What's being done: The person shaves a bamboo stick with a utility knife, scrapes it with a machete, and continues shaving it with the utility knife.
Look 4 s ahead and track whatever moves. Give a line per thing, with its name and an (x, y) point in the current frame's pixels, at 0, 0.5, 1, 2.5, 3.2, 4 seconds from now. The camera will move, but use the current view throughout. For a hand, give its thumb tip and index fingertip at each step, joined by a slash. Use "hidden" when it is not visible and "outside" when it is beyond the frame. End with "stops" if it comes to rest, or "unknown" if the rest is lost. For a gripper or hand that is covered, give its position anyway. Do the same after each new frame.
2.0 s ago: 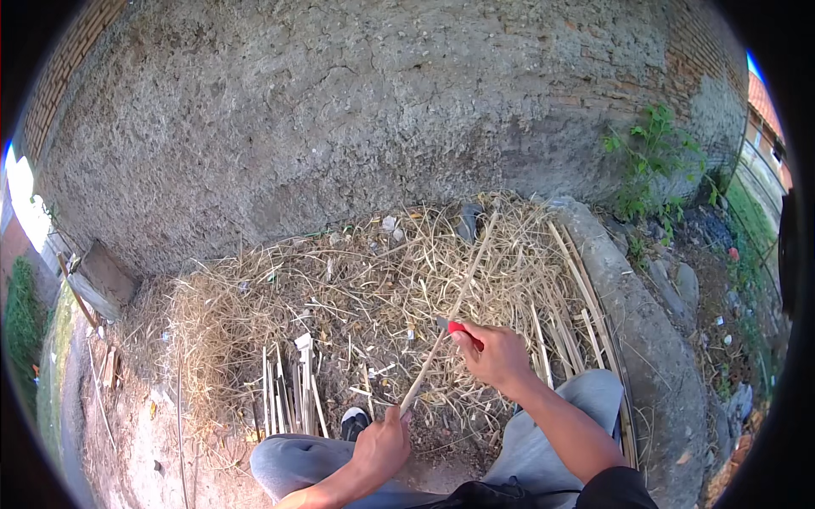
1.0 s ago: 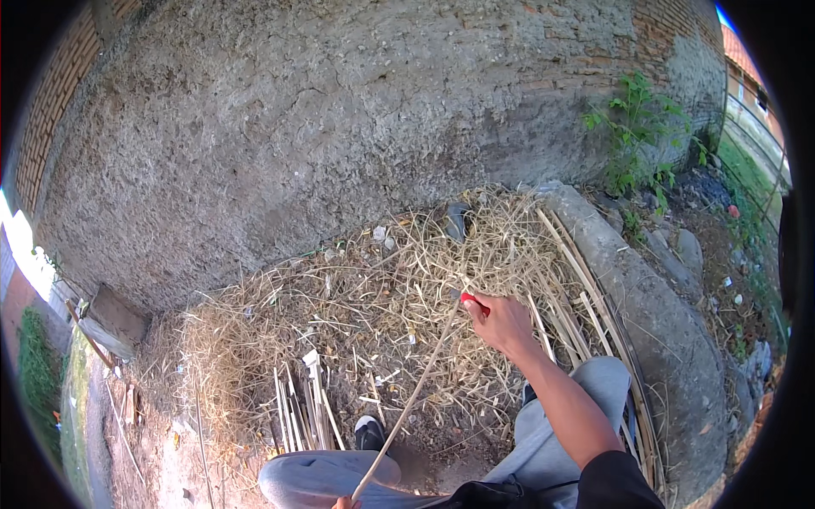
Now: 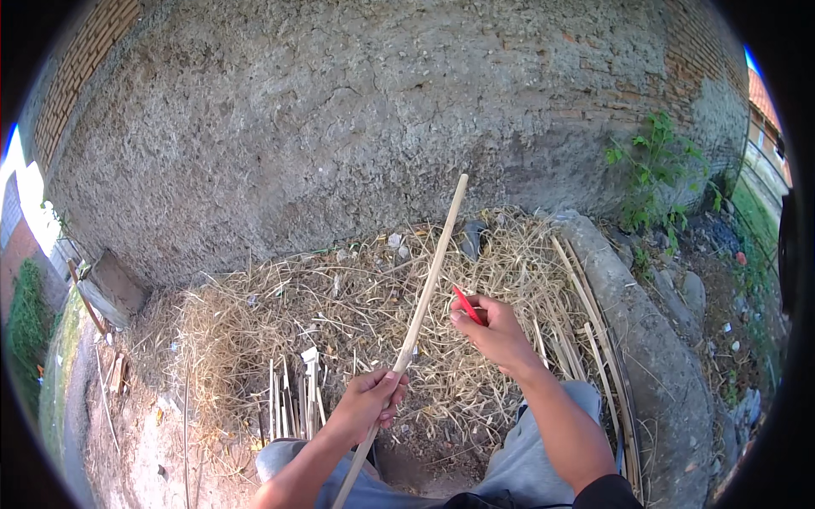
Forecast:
long bamboo stick: (409, 345) (403, 362) (407, 370) (418, 362) (432, 372) (407, 428)
red utility knife: (467, 307) (466, 343) (450, 393) (431, 393) (465, 354) (472, 343)
left hand: (394, 374)/(407, 383) (392, 396)/(407, 405) (388, 420)/(409, 429) (390, 414)/(401, 430) (388, 459)/(389, 460) outside
right hand: (455, 318)/(453, 312) (449, 356)/(449, 339) (449, 405)/(457, 380) (425, 398)/(431, 392) (460, 355)/(465, 354) (470, 347)/(479, 352)

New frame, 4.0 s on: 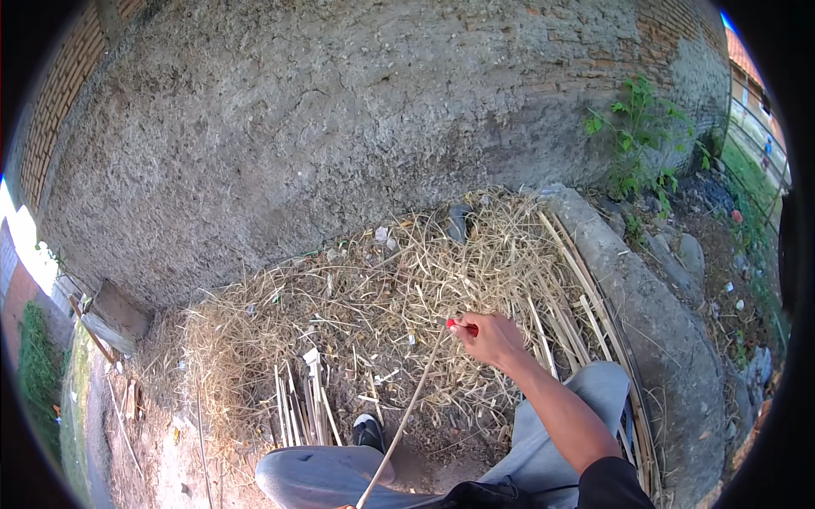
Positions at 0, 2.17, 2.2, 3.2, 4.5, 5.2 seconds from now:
long bamboo stick: (405, 417) (399, 386) (400, 382) (428, 364) (410, 363) (413, 369)
red utility knife: (460, 327) (434, 362) (432, 368) (467, 312) (444, 353) (442, 361)
left hand: (354, 507)/outside (352, 497)/(358, 505) (354, 491)/(361, 500) (406, 422)/(410, 435) (387, 422)/(394, 431) (401, 411)/(409, 426)
right hand: (458, 331)/(468, 335) (430, 368)/(439, 365) (427, 376)/(436, 373) (457, 319)/(463, 320) (435, 358)/(446, 351) (455, 362)/(453, 358)

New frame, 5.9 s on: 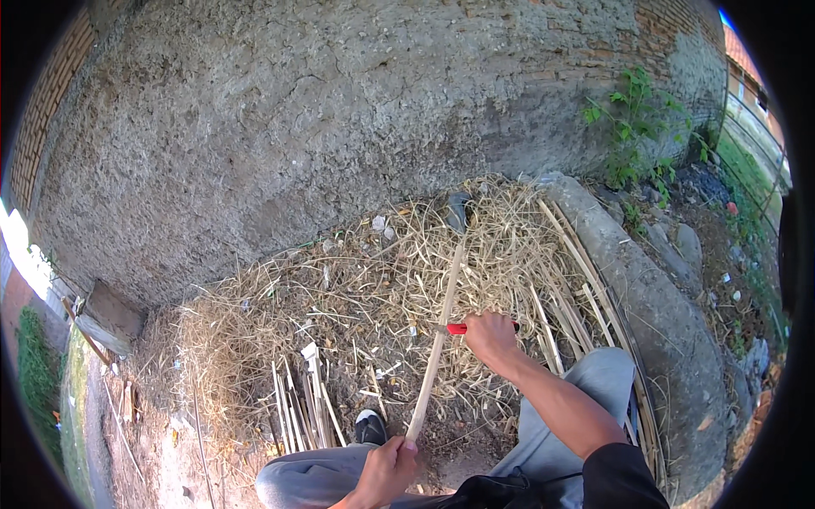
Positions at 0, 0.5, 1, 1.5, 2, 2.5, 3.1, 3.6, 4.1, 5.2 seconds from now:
long bamboo stick: (430, 372) (435, 401) (407, 378) (422, 352) (425, 356) (435, 365) (420, 359) (420, 364) (425, 358) (435, 402)
red utility knife: (462, 328) (485, 314) (464, 314) (447, 354) (443, 357) (463, 323) (441, 360) (441, 342) (446, 326) (479, 305)
left hand: (411, 441)/(413, 456) (388, 504)/outside (381, 474)/(387, 484) (415, 395)/(419, 410) (426, 392)/(420, 402) (427, 415)/(419, 424) (423, 399)/(414, 410) (423, 404)/(417, 416) (420, 430)/(411, 437) outside
right hand: (474, 328)/(474, 332) (497, 315)/(496, 318) (466, 322)/(471, 321) (455, 352)/(454, 347) (454, 354)/(455, 356) (475, 325)/(474, 326) (452, 355)/(454, 358) (449, 345)/(449, 348) (461, 329)/(458, 333) (487, 313)/(486, 316)

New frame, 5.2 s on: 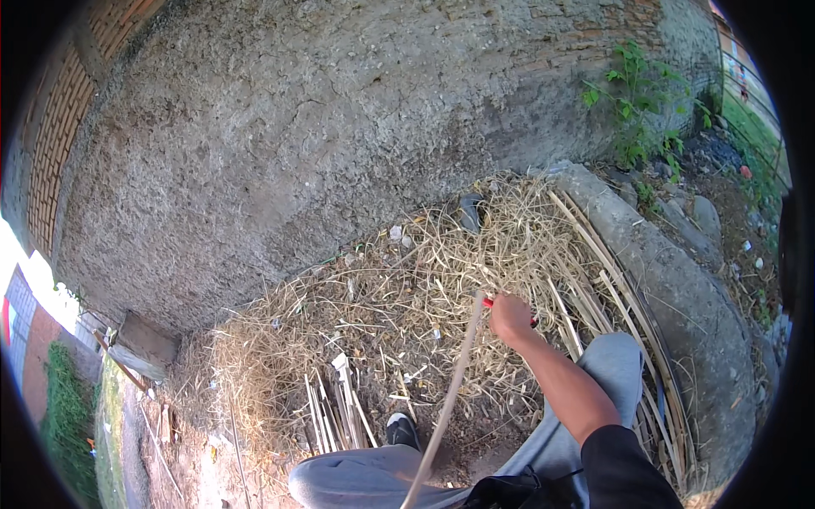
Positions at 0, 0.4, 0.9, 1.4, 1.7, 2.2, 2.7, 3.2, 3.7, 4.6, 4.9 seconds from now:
long bamboo stick: (451, 400) (402, 388) (422, 340) (426, 344) (439, 353) (425, 354) (428, 357) (445, 362) (443, 386) (393, 398) (382, 378)
red utility knife: (492, 304) (482, 285) (451, 338) (450, 342) (469, 302) (450, 344) (450, 340) (470, 311) (473, 304) (478, 330) (493, 273)
left hand: outside (379, 481)/(382, 495) (418, 375)/(427, 393) (428, 375)/(435, 395) (430, 397)/(431, 418) (424, 384)/(429, 405) (432, 392)/(430, 407) (440, 429)/(434, 439) (425, 483)/(422, 490) outside (322, 481)/(327, 499)
right hand: (500, 311)/(500, 314) (486, 295)/(495, 295) (464, 344)/(466, 341) (461, 343)/(464, 343) (481, 316)/(482, 312) (461, 348)/(463, 349) (459, 342)/(461, 343) (478, 315)/(479, 318) (483, 310)/(484, 312) (488, 341)/(493, 333) (477, 289)/(483, 291)

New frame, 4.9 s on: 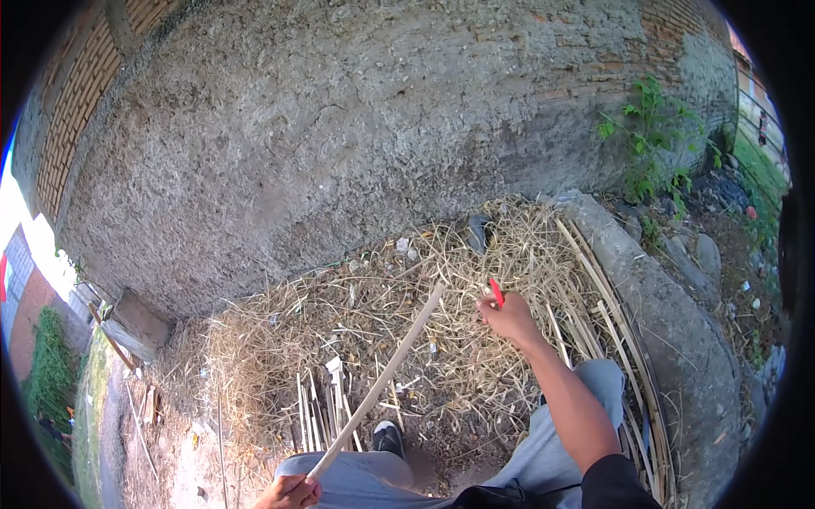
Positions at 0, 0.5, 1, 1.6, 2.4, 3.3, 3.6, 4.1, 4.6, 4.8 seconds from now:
long bamboo stick: (379, 384) (400, 385) (402, 387) (410, 369) (447, 350) (449, 361) (446, 367) (437, 365) (449, 350) (439, 353)
red utility knife: (497, 293) (497, 287) (505, 296) (488, 307) (495, 310) (487, 320) (487, 325) (479, 321) (487, 313) (488, 315)
left hand: (310, 479)/(312, 497) (321, 479)/(329, 490) (320, 482)/(322, 498) (350, 461)/(353, 480) (435, 378)/(435, 384) (343, 479)/(335, 468) outside/(327, 501) (320, 476)/(317, 477) (438, 383)/(450, 387) (431, 387)/(446, 394)
right hand: (479, 307)/(484, 310) (469, 300)/(471, 295) (487, 284)/(481, 286) (464, 290)/(457, 297) (464, 305)/(471, 308) (460, 321)/(460, 323) (459, 325)/(460, 327) (449, 323)/(451, 322) (459, 314)/(459, 315) (461, 318)/(466, 309)

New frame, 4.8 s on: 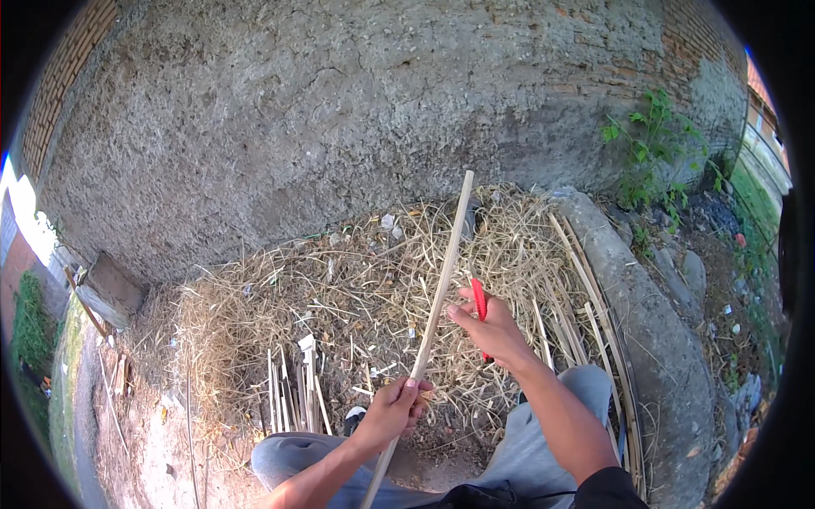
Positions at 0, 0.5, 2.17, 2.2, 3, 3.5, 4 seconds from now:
long bamboo stick: (425, 346) (410, 346) (408, 365) (409, 365) (401, 363) (415, 365) (416, 366)
red utility knife: (481, 309) (481, 306) (428, 373) (429, 372) (455, 345) (441, 359) (444, 359)
left hand: (415, 383)/(429, 391) (398, 384)/(415, 394) (400, 386)/(407, 396) (400, 387)/(404, 395) (391, 382)/(402, 397) (409, 381)/(413, 397) (409, 385)/(415, 400)
right hand: (453, 310)/(457, 300) (470, 310)/(473, 307) (430, 377)/(434, 370) (430, 378)/(434, 371) (446, 351)/(459, 336) (454, 361)/(454, 362) (453, 360)/(455, 361)

